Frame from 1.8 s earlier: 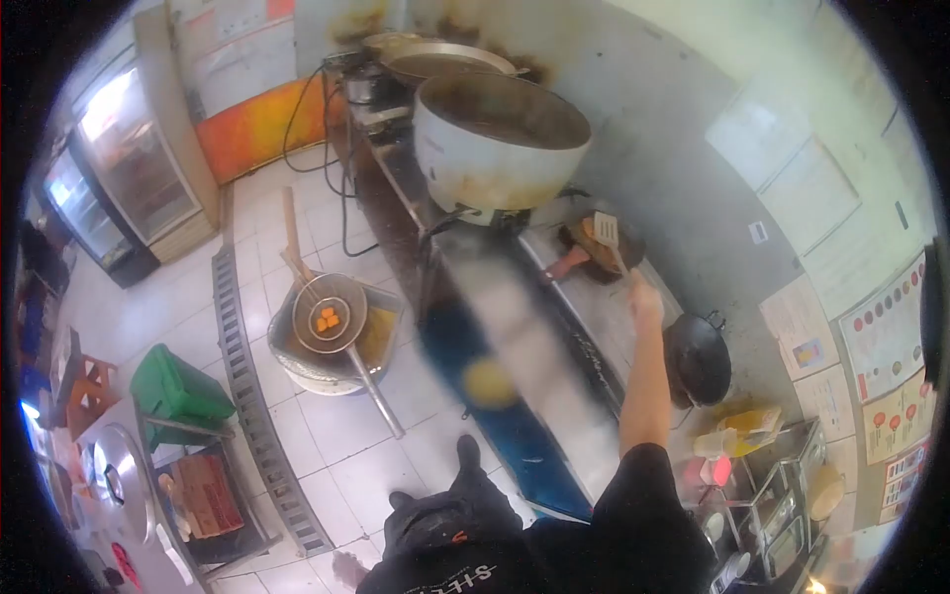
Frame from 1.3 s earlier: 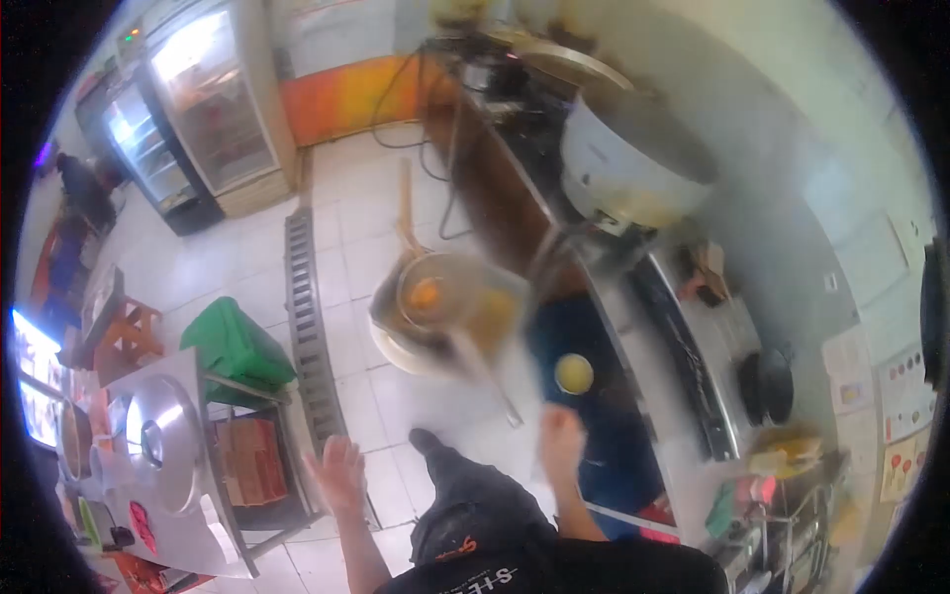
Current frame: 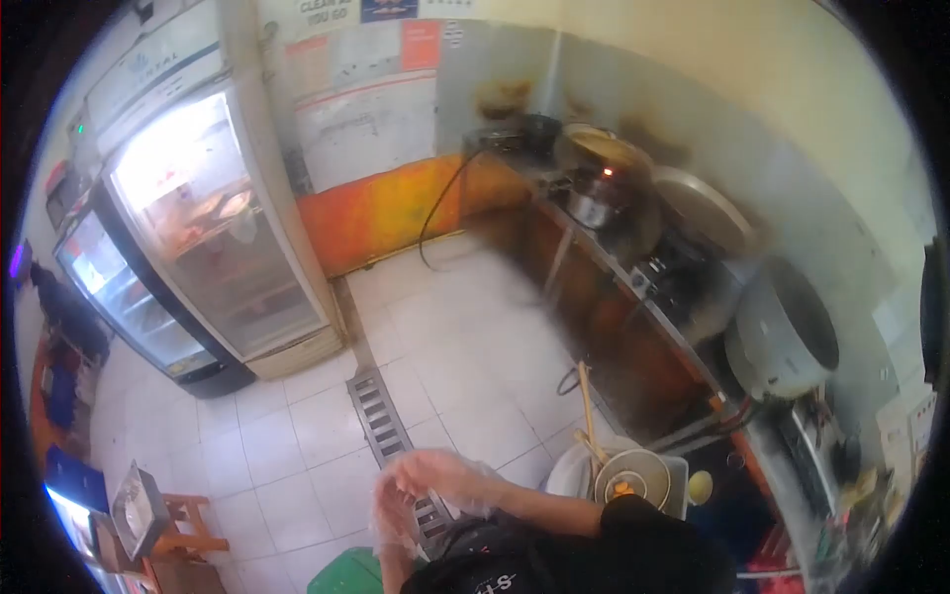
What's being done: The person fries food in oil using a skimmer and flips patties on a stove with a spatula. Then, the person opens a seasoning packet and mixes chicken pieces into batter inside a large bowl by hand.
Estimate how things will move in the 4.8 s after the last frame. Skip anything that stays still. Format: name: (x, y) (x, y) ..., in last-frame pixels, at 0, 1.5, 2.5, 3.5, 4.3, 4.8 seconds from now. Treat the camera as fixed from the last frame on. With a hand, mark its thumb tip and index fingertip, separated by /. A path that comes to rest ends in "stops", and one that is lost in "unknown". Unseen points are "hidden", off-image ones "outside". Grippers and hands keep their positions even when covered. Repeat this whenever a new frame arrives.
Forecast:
left hand: (371, 483)/(389, 465) (138, 564)/(146, 573) unknown
right hand: (404, 471)/(394, 482) (86, 474)/(90, 482) unknown

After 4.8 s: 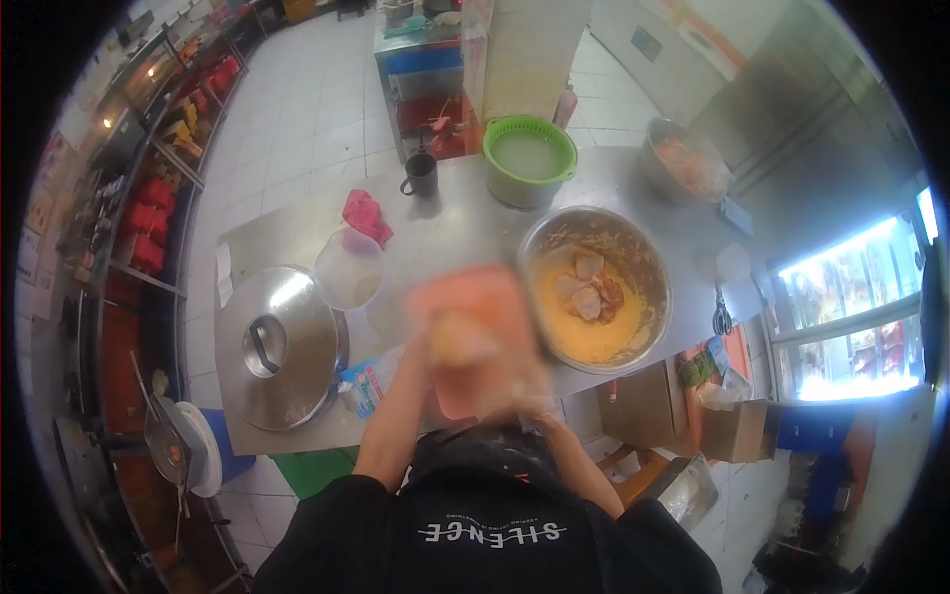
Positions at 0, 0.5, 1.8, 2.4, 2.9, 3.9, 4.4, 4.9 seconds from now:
raw chicken piece: (512, 394) (510, 339) (629, 522) (564, 260) stops
raw chicken piece: hidden hidden hidden hidden (471, 352) (506, 352) (540, 357) (586, 336)
left hand: (448, 309)/(451, 316) (483, 325)/(489, 328) (628, 363)/(623, 355) (498, 370)/(487, 365) (477, 367)/(469, 363) (455, 354)/(460, 340) (521, 333)/(518, 333) (583, 309)/(572, 312)
right hand: (505, 376)/(506, 360) (526, 378)/(529, 364) (623, 377)/(622, 364) (535, 373)/(527, 369) (481, 372)/(482, 367) (502, 371)/(496, 354) (545, 337)/(546, 338) (615, 307)/(601, 322)

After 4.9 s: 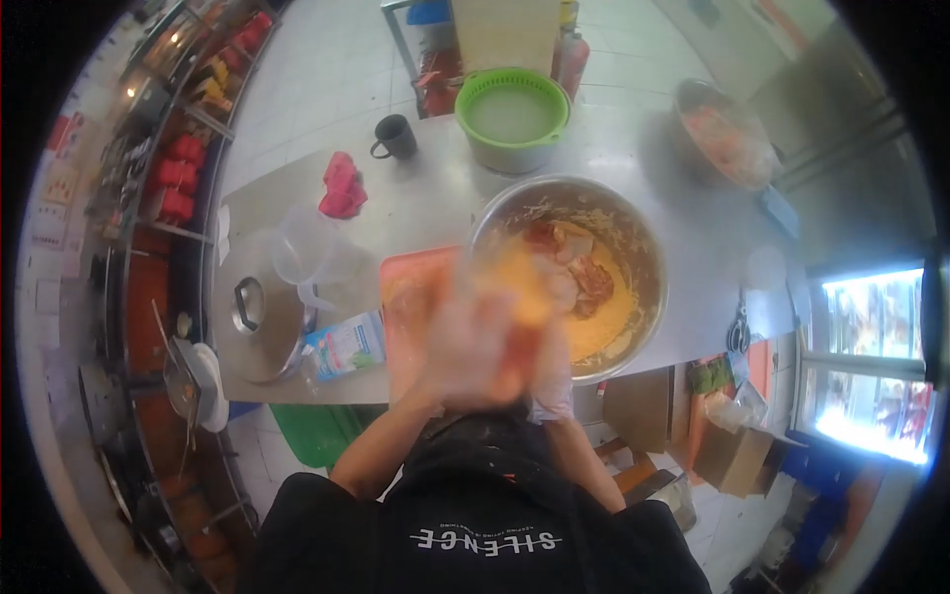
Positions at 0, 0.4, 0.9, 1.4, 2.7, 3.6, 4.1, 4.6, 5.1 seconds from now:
raw chicken piece: (517, 345) (578, 288) (574, 282) hidden hidden hidden hidden hidden hidden
raw chicken piece: hidden hidden hidden (434, 325) (479, 347) (557, 317) (560, 287) hidden hidden
raw chicken piece: hidden hidden hidden hidden hidden hidden hidden (425, 311) (422, 353)
left hand: (502, 317)/(498, 316) (525, 293)/(517, 283) (384, 374)/(383, 379) (388, 374)/(389, 372) (463, 331)/(456, 326) (521, 322)/(510, 312) (406, 386)/(397, 383) (386, 393)/(395, 393) (377, 327)/(403, 324)
right hand: (539, 323)/(528, 334) (601, 279)/(596, 272) (403, 370)/(408, 373) (432, 330)/(442, 327) (471, 352)/(491, 335) (559, 312)/(550, 309) (416, 384)/(421, 379) (396, 330)/(399, 323) (388, 385)/(389, 372)

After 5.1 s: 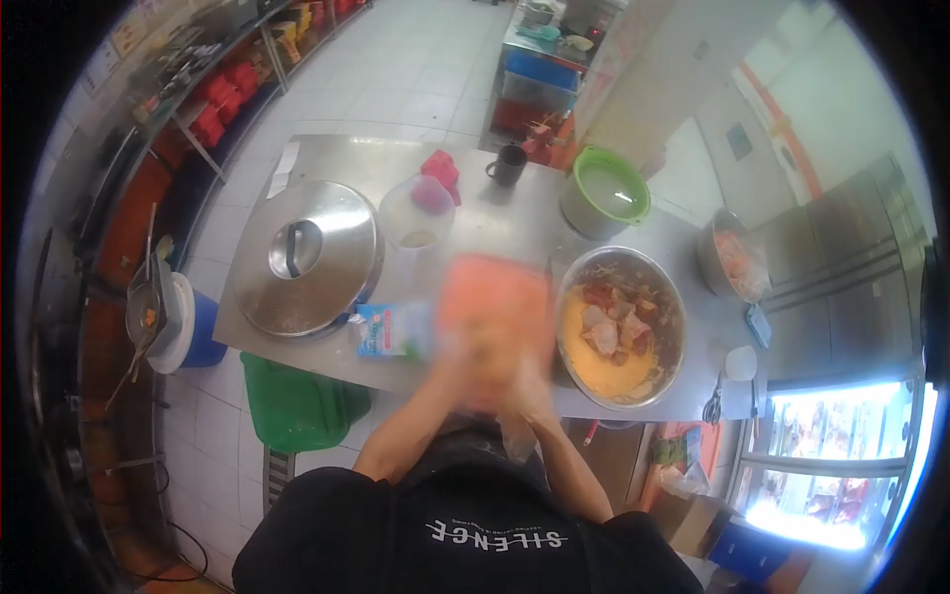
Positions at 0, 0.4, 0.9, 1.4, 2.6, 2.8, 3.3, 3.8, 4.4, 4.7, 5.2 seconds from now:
raw chicken piece: (493, 356) (537, 386) (571, 370) (565, 374) (635, 334) stops
raw chicken piece: hidden hidden hidden hidden (508, 308) (506, 318) (497, 357) (571, 377) (583, 362) (611, 366) (626, 363)
left hand: (478, 317)/(496, 323) (493, 291)/(503, 295) (561, 333)/(556, 322) (594, 372)/(599, 359) (511, 392)/(503, 389) (512, 394)/(505, 395) (485, 320)/(501, 336) (500, 272)/(500, 276) (567, 351)/(565, 323) (606, 355)/(598, 339) (612, 351)/(608, 356)
right hand: (495, 369)/(495, 358) (541, 391)/(550, 377) (619, 376)/(628, 366) (625, 356)/(617, 367) (525, 394)/(521, 389) (506, 367)/(503, 360) (494, 352)/(490, 341) (563, 387)/(559, 369) (608, 353)/(605, 345) (629, 355)/(621, 359) (652, 348)/(633, 352)

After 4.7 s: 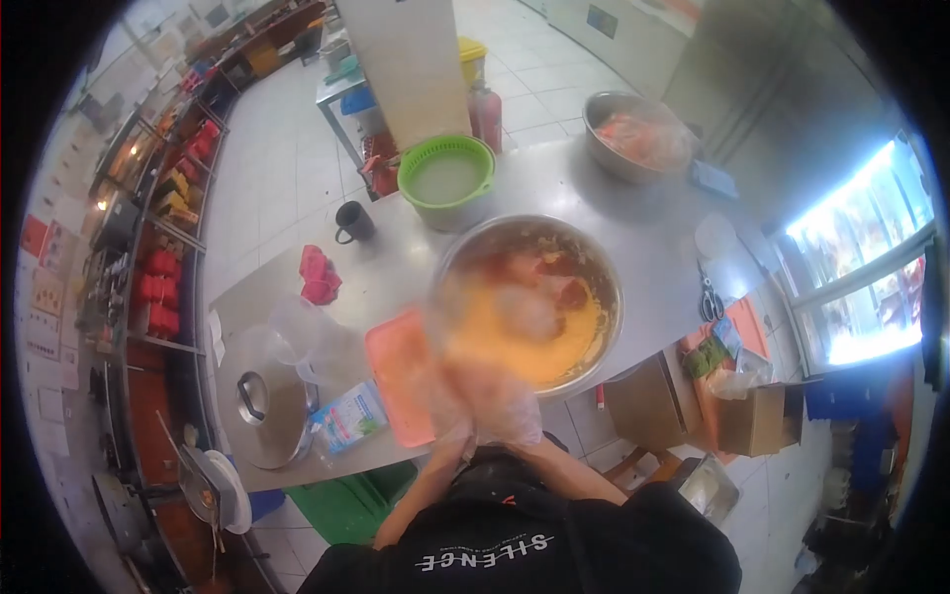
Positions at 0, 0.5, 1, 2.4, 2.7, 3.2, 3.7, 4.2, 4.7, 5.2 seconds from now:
clear packet of orange seasoning powder: hidden hidden hidden (420, 436) (420, 436) (426, 418) (422, 424) (402, 488) (390, 593) (345, 559)
raw chicken piece: (472, 383) (516, 355) (504, 311) hidden hidden hidden hidden hidden hidden hidden
left hand: (471, 369)/(463, 354) (496, 351)/(502, 354) (408, 352)/(395, 334) (554, 571)/(567, 568) (548, 570)/(562, 568) (543, 561)/(557, 561) (546, 564)/(560, 566) (473, 572)/(479, 572) (396, 585)/(389, 572) (351, 533)/(329, 514)
right hand: (476, 366)/(485, 367) (530, 327)/(517, 340) (536, 305)/(540, 298) (425, 402)/(416, 396) (433, 386)/(428, 380) (465, 396)/(464, 391) (459, 391)/(460, 386) (448, 482)/(444, 475) outside/(420, 579) (373, 556)/(360, 519)

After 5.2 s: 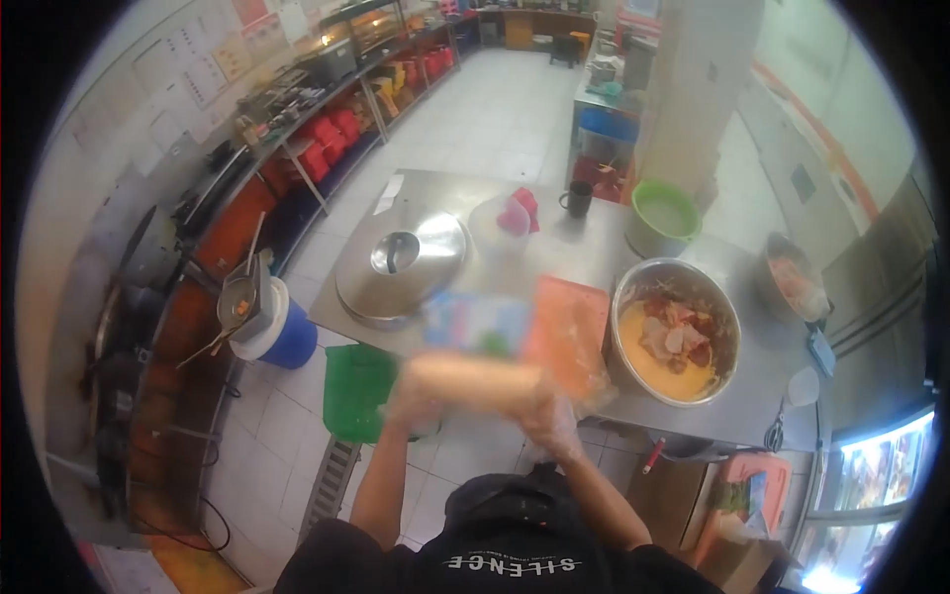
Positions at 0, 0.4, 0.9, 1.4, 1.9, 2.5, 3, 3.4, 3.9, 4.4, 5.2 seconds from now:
clear packet of orange seasoning powder: (475, 383) (474, 341) (441, 309) (442, 309) (451, 313) (447, 315) (461, 308) (471, 311) (493, 317) (485, 311) (480, 308)
kitchen knife: hidden (608, 302) (608, 302) (608, 302) (608, 302) (608, 302) (608, 302) (608, 302) hidden hidden (524, 384)
left hand: (450, 389)/(442, 360) (448, 344)/(446, 330) (435, 314)/(437, 308) (435, 310)/(435, 303) (440, 315)/(442, 311) (433, 312)/(433, 305) (434, 302)/(437, 297) (461, 311)/(462, 303) (484, 306)/(489, 304) (479, 296)/(481, 291) (487, 297)/(489, 294)
right hand: (497, 401)/(515, 362) (510, 346)/(507, 329) (499, 330)/(493, 312) (494, 334)/(492, 318) (494, 334)/(493, 325) (485, 322)/(484, 319) (494, 314)/(493, 309) (569, 353)/(571, 347) (605, 367)/(610, 364) (601, 389)/(604, 400) (517, 409)/(520, 423)

